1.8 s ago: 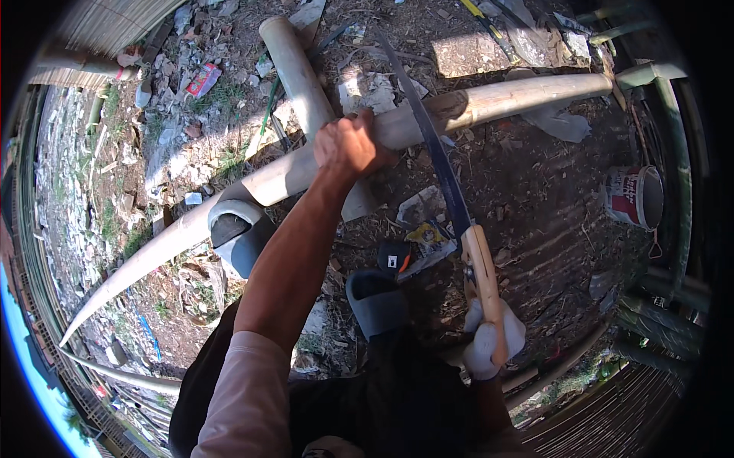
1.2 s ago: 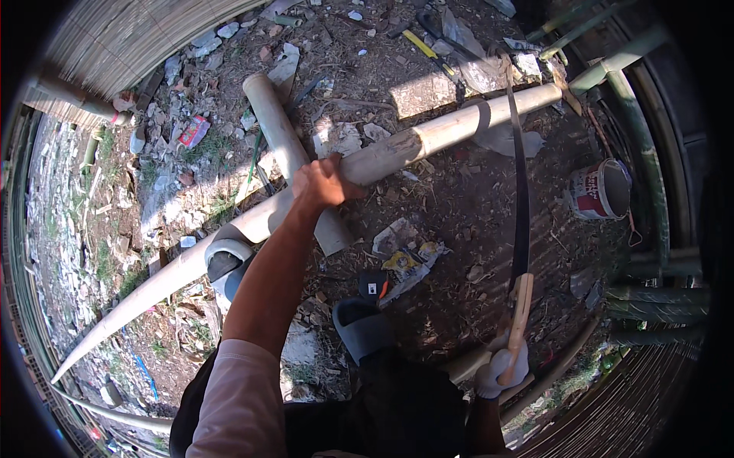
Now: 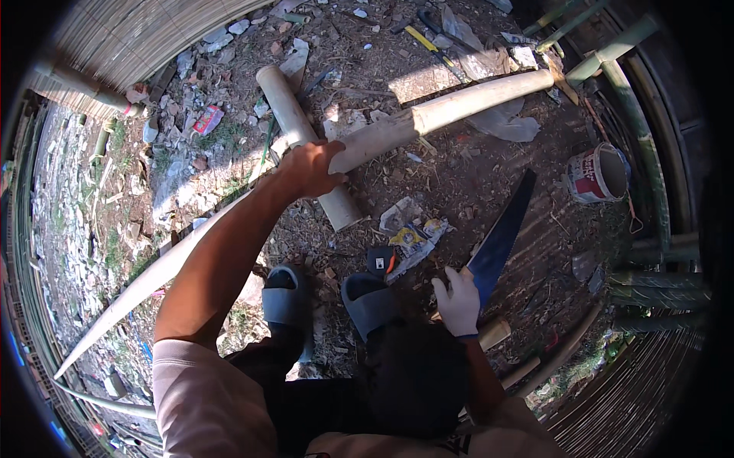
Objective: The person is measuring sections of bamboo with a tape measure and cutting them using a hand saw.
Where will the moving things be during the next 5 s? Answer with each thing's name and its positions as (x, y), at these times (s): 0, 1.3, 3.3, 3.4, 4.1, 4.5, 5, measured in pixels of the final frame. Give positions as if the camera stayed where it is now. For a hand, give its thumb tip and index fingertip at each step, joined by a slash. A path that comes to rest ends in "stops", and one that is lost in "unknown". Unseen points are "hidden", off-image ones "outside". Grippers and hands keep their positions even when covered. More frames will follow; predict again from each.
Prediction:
long pale bamboo pole: (287, 177) (243, 194) stops
hand saw with wooden handle: (491, 258) (449, 227) stops
black and orange tape measure: (382, 261) (378, 265) (229, 216) (230, 215) (234, 217) (232, 218) (195, 245)
left hand: (343, 182)/(340, 152) (361, 292)/(355, 249) (240, 211)/(237, 219) (240, 212)/(237, 220) (234, 217)/(243, 213) (233, 224)/(235, 214) (207, 239)/(200, 245)
right hand: (436, 286)/(448, 270) (387, 266)/(399, 250) (295, 211)/(294, 184) (295, 211)/(294, 184) (309, 166)/(323, 135) (313, 176)/(328, 148) (320, 173)/(328, 147)

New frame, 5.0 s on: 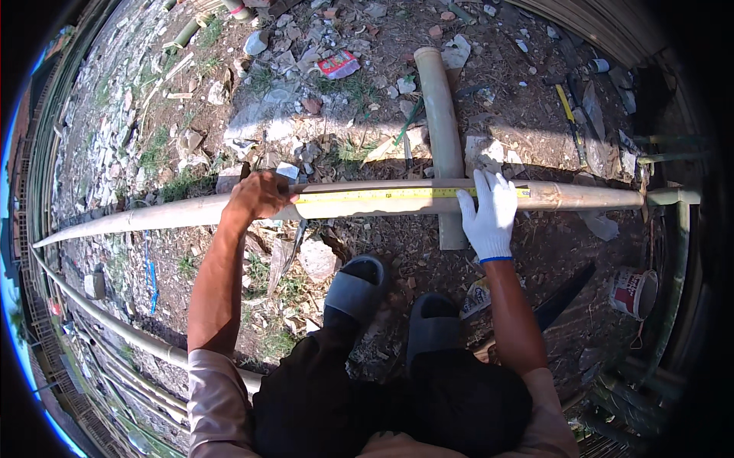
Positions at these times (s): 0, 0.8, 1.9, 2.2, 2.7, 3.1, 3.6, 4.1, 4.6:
long pale bamboo pole: (338, 202) (338, 202) (338, 202) (338, 202) (325, 202) (322, 200) (316, 195) (359, 204) (355, 213)
black and orange tape measure: (279, 195) (271, 202) (270, 205) (267, 207) (278, 246) (321, 311) (255, 301) (260, 297) (264, 293)
left hand: (300, 196)/(285, 196) (284, 199)/(281, 198) (283, 197)/(283, 194) (284, 205)/(282, 198) (291, 252)/(287, 246) (337, 304)/(335, 298) (270, 291)/(265, 291) (343, 197)/(332, 185) (391, 199)/(381, 195)
right hand: (462, 192)/(481, 172) (396, 182)/(401, 178) (396, 187)/(404, 176) (396, 187)/(403, 176) (394, 187)/(400, 181) (391, 189)/(397, 179) (388, 184)/(396, 173) (400, 196)/(407, 179) (401, 195)/(415, 180)

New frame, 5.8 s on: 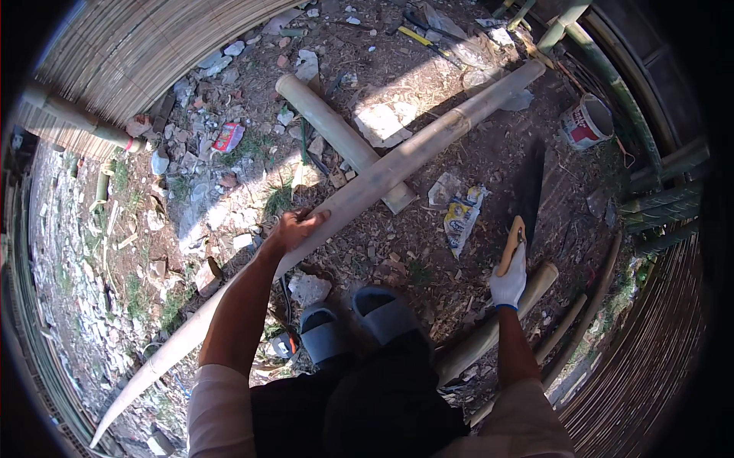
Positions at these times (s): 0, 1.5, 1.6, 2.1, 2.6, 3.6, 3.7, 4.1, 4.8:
long pale bamboo pole: (321, 222) (298, 246) (298, 247) (294, 249) (289, 255) (287, 269) (285, 271) (285, 270) (278, 239)
hand saw with wooden handle: (526, 212) (372, 264) (375, 266) (404, 314) (384, 293) (362, 244) (390, 287) (383, 277) (504, 220)
left hand: (325, 213)/(315, 218) (312, 218)/(313, 220) (315, 222)/(314, 223) (328, 228)/(314, 227) (334, 224)/(320, 223) (334, 254)/(318, 221) (333, 253)/(317, 221) (338, 256)/(319, 226) (326, 225)/(312, 197)
right hand: (503, 265)/(527, 242) (412, 336)/(419, 301) (414, 335)/(422, 300) (449, 395)/(452, 357) (421, 366)/(429, 329) (402, 325)/(411, 291) (428, 362)/(434, 327) (415, 346)/(424, 309) (518, 327)/(529, 288)

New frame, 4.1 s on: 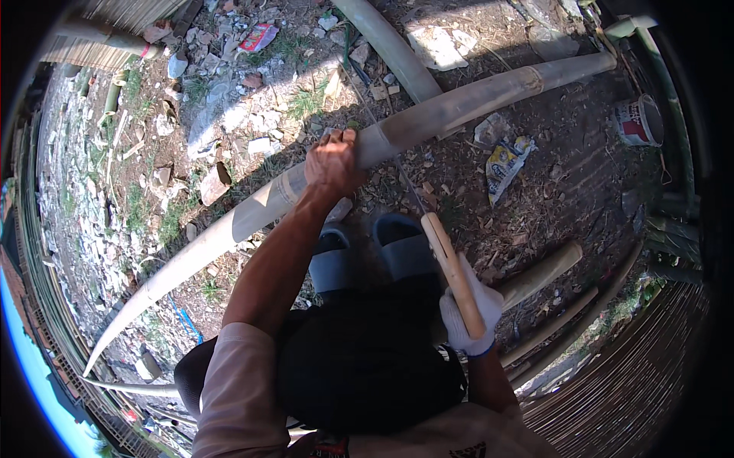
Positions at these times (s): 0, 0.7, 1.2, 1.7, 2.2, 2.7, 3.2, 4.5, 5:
long pale bamboo pole: (303, 181) (301, 144) (348, 95) (322, 101) (271, 132) (271, 132) (271, 132) (271, 132) (337, 122)
hand saw with wooden handle: (420, 204) (557, 171) (527, 203) (520, 197) (512, 198) stops
black and orange tape measure: (291, 268) (291, 268) (291, 268) (291, 268) (291, 268) (283, 254) (295, 211) (270, 130) (280, 139)
left hand: (366, 174)/(350, 137) (358, 136)/(348, 104) (406, 102)/(383, 63) (313, 88)/(299, 71) (288, 251)/(272, 237) (295, 263)/(281, 240) (304, 222)/(293, 178) (288, 125)/(276, 140) (298, 134)/(293, 143)
right hand: (444, 293)/(465, 251) (557, 299)/(571, 259) (487, 277)/(515, 250) (484, 266)/(501, 241) (519, 149)/(522, 96) (330, 226)/(322, 202) (308, 207)/(317, 195) (326, 133)/(319, 98) (427, 74)/(427, 48)

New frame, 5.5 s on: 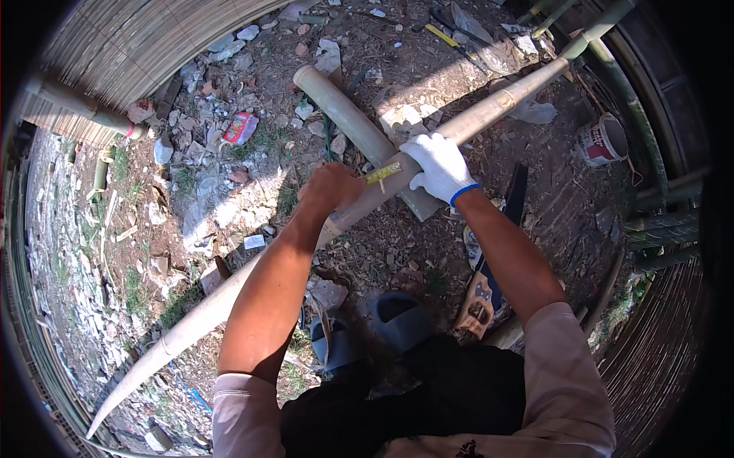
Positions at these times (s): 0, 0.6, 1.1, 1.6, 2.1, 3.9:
long pale bamboo pole: (342, 215) (312, 228) (302, 242) stops
black and orange tape measure: (349, 183) (354, 188) (356, 190) (226, 295) (218, 303) (224, 307)
left hand: (359, 179)/(352, 181) (366, 178)/(349, 179) (365, 179)/(358, 185) (241, 294)/(237, 289) (228, 299)/(226, 295) (224, 301)/(221, 293)
right hand: (415, 182)/(407, 148) (412, 182)/(401, 146) (414, 183)/(392, 150) (417, 180)/(395, 150) (419, 182)/(404, 143) (422, 189)/(412, 153)

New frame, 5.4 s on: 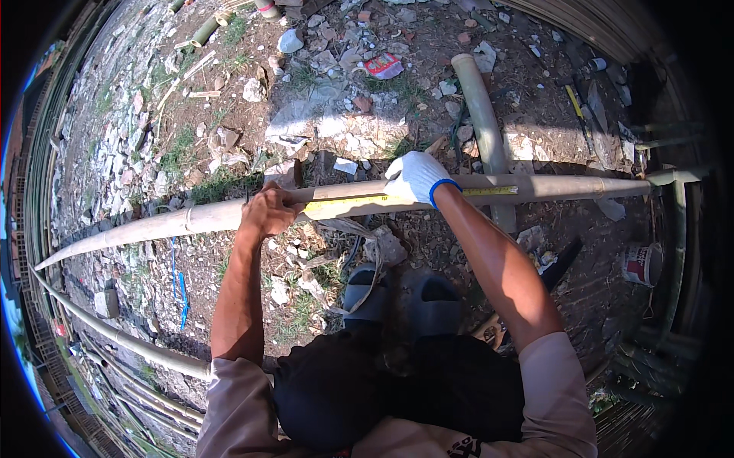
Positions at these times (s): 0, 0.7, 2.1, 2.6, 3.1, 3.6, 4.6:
long pale bamboo pole: (350, 198) (358, 196) (359, 204) (424, 195) (435, 183) (434, 180) (385, 188)
hand saw with wooden handle: (553, 275) (553, 275) (553, 275) (553, 275) (553, 275) (542, 301) (579, 292)
black and orange tape measure: (287, 208) (294, 216) (311, 302) stops
left hand: (299, 205)/(294, 198) (309, 217)/(306, 214) (372, 187)/(359, 195) (372, 194)/(361, 188) (409, 177)/(389, 180) stops
right hand: (389, 190)/(392, 178) (387, 188)/(391, 177) (388, 202)/(392, 186) (423, 205)/(420, 189) (482, 272)/(506, 258) (463, 340)/(492, 324) (548, 419)/(551, 384)

